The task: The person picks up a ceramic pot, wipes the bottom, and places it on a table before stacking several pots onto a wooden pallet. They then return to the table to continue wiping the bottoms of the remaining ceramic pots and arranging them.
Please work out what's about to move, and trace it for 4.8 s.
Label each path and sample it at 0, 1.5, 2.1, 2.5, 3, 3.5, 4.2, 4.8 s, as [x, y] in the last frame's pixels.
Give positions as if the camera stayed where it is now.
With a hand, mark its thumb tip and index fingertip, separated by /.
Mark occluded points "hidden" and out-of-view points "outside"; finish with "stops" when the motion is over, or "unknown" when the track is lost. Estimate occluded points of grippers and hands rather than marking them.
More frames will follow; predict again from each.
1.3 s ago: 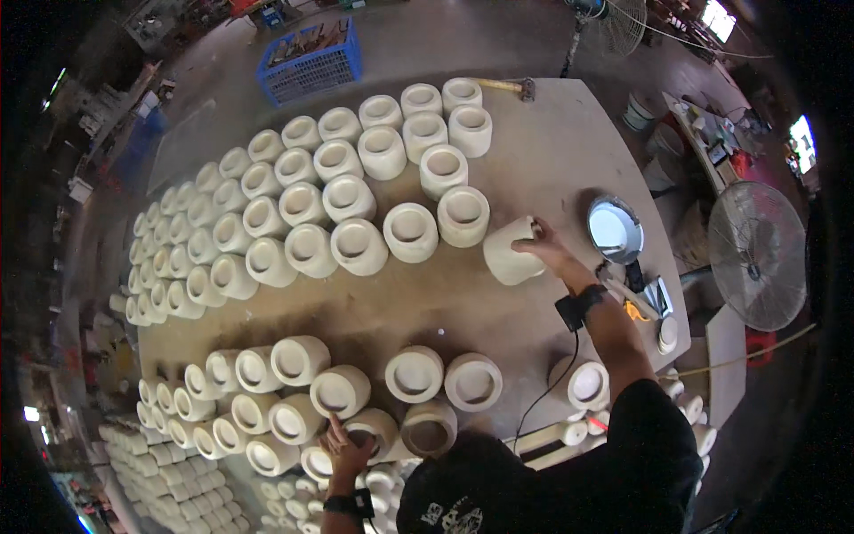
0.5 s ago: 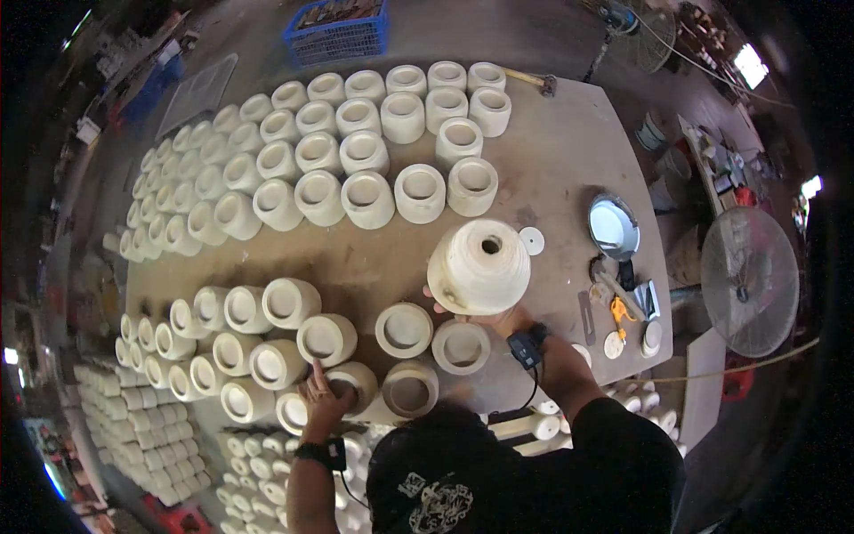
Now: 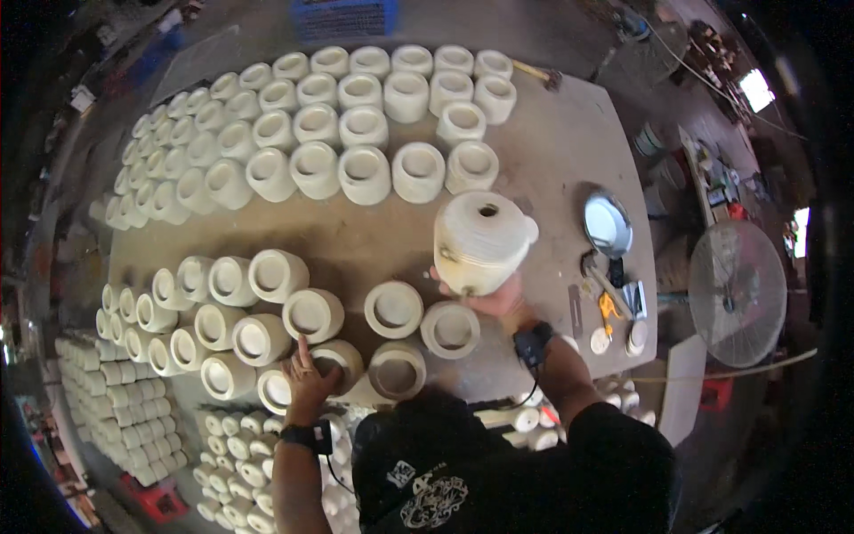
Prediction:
white ceramic pot: [480, 243] [546, 304] stops
white ceramic pot: [471, 168] [466, 172] [446, 250] [448, 293] [426, 283] [445, 270] [447, 240] [444, 268]
right hand: [501, 231]/[450, 236] [462, 192]/[487, 145] [493, 233]/[451, 216] [490, 278]/[445, 243] [489, 297]/[422, 234] [480, 237]/[441, 232] [484, 231]/[468, 221] [431, 217]/[441, 170]

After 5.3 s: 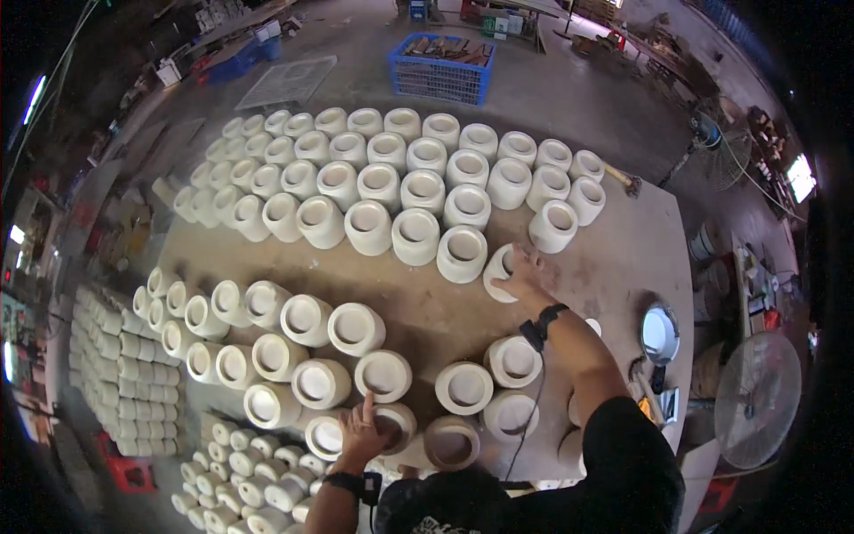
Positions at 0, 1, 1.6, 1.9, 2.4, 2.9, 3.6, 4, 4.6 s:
white ceramic pot: [507, 272] [498, 326] [475, 319] [465, 329] stops
white ceramic pot: [462, 254] [462, 254] [462, 254] [462, 254] [464, 252] [441, 279] [423, 303] [410, 314] [418, 316]
right hand: [493, 285]/[515, 243] [513, 308]/[480, 304] [496, 311]/[495, 281] [459, 346]/[471, 300] [453, 266]/[477, 220] [461, 265]/[459, 261] [444, 294]/[442, 269] [414, 336]/[416, 283] [522, 385]/[532, 351]

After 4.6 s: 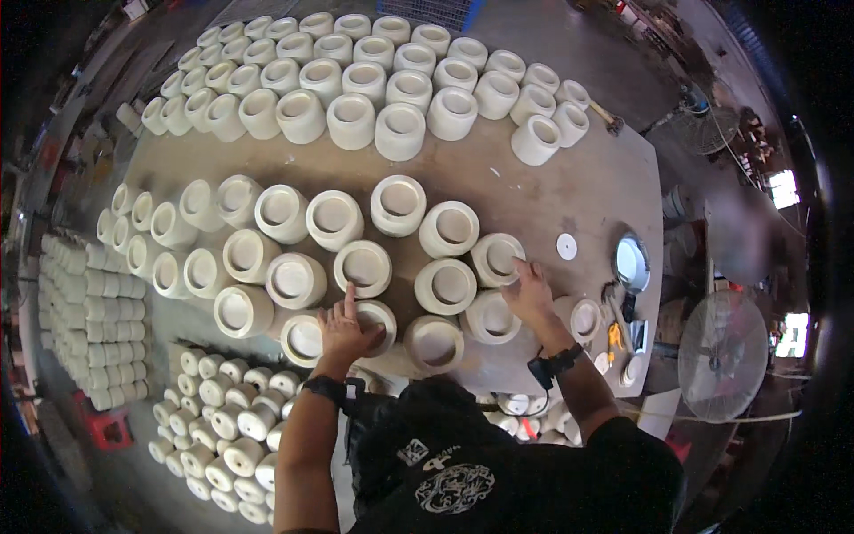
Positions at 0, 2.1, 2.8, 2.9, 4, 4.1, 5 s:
white ceramic pot: [371, 327] [371, 327] [371, 327] [371, 327] [392, 322] [385, 323] [384, 323]
white ceramic pot: [306, 339] [306, 339] [306, 339] [306, 339] [328, 338] [323, 344] [324, 337]
white ceramic pot: [444, 286] [444, 286] [444, 286] [444, 286] [441, 289] [436, 289] [424, 285]
left hand: [380, 329]/[347, 284] [356, 328]/[348, 313] [360, 325]/[351, 278] [362, 324]/[354, 276] [374, 298]/[369, 287] [368, 307]/[364, 291] [363, 300]/[360, 282]
right hand: [502, 288]/[512, 254] [447, 332]/[454, 323] [450, 337]/[450, 294] [449, 338]/[448, 295] [467, 320]/[457, 298] [466, 318]/[452, 298] [456, 307]/[442, 288]

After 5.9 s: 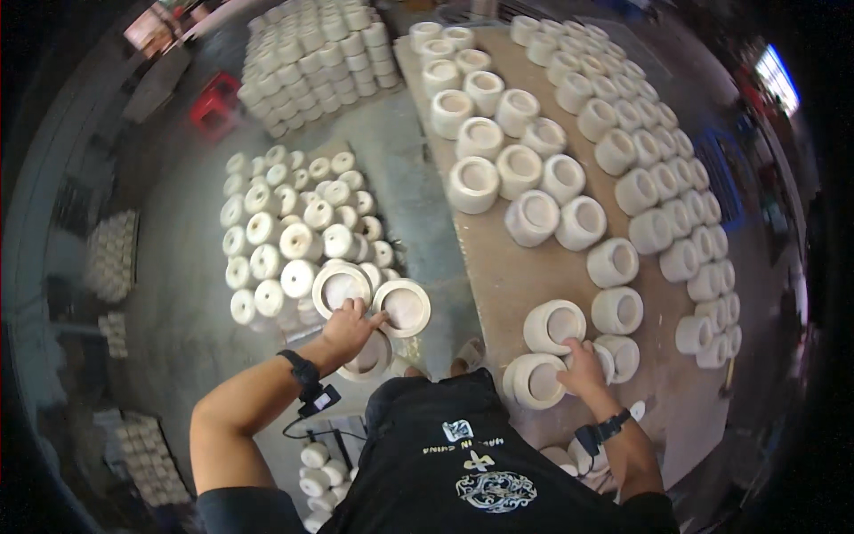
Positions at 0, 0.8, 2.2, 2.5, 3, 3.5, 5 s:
white ceramic pot: [402, 307] [227, 378] [133, 325] [129, 271] [144, 179] [185, 109] [289, 35]
white ceramic pot: [363, 352] [224, 425] [128, 347] [121, 291] [127, 192] [161, 117] [258, 19]
white ceramic pot: [342, 290] [201, 395] [121, 339] [115, 283] [131, 183] [171, 109] [290, 23]
white ceramic pot: [555, 327] [375, 265] [204, 245] [208, 212] [217, 179] [230, 133] [263, 61]
white ceramic pot: [596, 363] [399, 270] [201, 253] [204, 220] [208, 196] [221, 147] [244, 73]
white ceramic pot: [535, 380] [375, 334] [186, 278] [182, 244] [184, 199] [197, 144] [239, 58]
left hand: [363, 329]/[382, 313] [230, 405]/[233, 386] [131, 345]/[136, 338] [123, 291]/[129, 283] [136, 191]/[143, 186] [173, 117]/[181, 113] [281, 33]/[286, 34]
right hand: [562, 375]/[567, 345] [402, 306]/[383, 274] [196, 269]/[201, 249] [195, 233]/[202, 219] [195, 198]/[208, 185] [207, 147]/[219, 137] [244, 62]/[253, 60]

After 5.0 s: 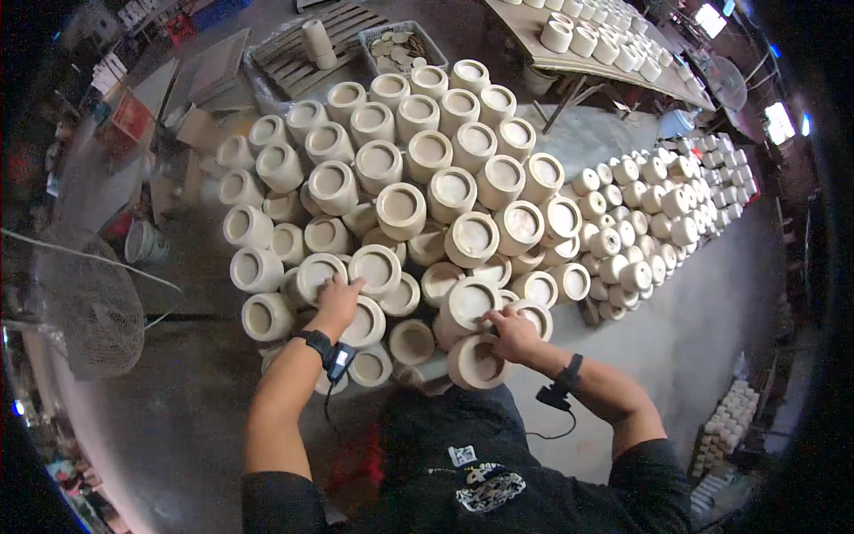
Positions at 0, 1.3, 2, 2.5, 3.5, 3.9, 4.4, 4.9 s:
white ceramic pot: [375, 270] [316, 277] [325, 280] [296, 204] [283, 205] stops
white ceramic pot: [360, 322] [294, 369] stops
white ceramic pot: [322, 279] [266, 319] stops
white ceramic pot: [470, 304] [375, 270] [396, 268] [391, 269] [380, 272] [315, 248] [290, 251] [290, 251]
white ceramic pot: [528, 322] [434, 276] stops
white ceramic pot: [478, 362] [345, 319] [345, 319] [345, 319] [345, 319] [345, 319] [345, 319] [348, 303]
left hand: [352, 298]/[360, 283] [302, 346]/[275, 323] [311, 356]/[290, 328] [314, 356]/[296, 328] [309, 357]/[295, 333] [307, 356]/[292, 331] stops
right hand: [487, 344]/[485, 320] [381, 307]/[381, 283] [348, 277]/[357, 277] [317, 206]/[322, 222] [411, 272]/[407, 249] [345, 250]/[347, 244] [337, 275]/[360, 257] [382, 300]/[389, 303]

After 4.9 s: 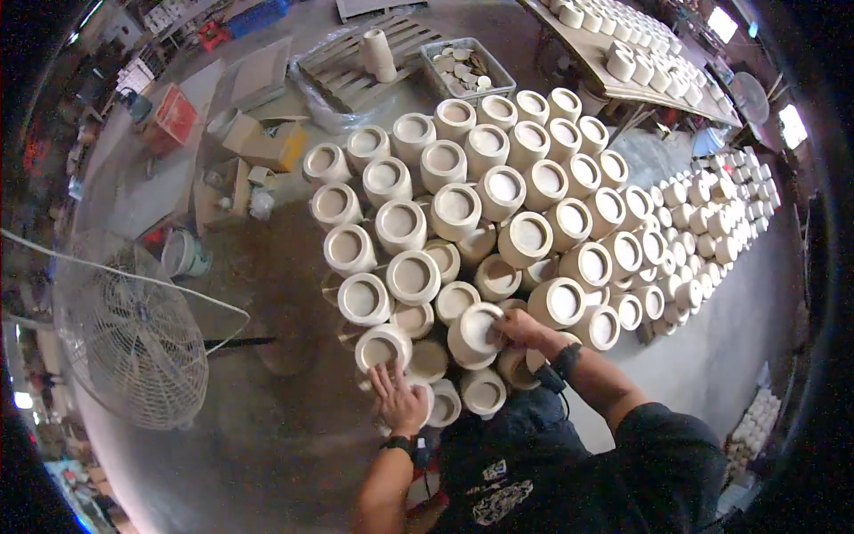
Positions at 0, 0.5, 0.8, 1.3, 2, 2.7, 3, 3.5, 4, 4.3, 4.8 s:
white ceramic pot: [478, 332] [468, 257] stops
white ceramic pot: [526, 238] [526, 238] [526, 238] [507, 242] [515, 246] stops
white ceramic pot: [568, 223] [568, 223] [568, 223] [568, 223] [568, 223] [564, 222] [549, 224] stops
white ceramic pot: [604, 211] [604, 211] [604, 211] [604, 211] [604, 211] [604, 211] [604, 211] [594, 209] [582, 217] stops
left hand: [414, 387]/[397, 361] [408, 389]/[392, 364] [406, 389]/[388, 363] [399, 396]/[382, 370] [402, 390]/[388, 363] [395, 394]/[379, 366] [388, 398]/[371, 368] [384, 402]/[358, 384] [418, 414]/[403, 395] [426, 414]/[411, 396] [433, 414]/[417, 399]
right hand: [493, 326]/[496, 329] [472, 266]/[469, 275] [489, 261]/[489, 272] [506, 254]/[503, 263] [514, 258]/[517, 262] [541, 240]/[572, 209] [535, 262]/[554, 210] [576, 229]/[596, 191] [576, 230]/[588, 198] [607, 224]/[628, 196] [600, 219]/[621, 199]

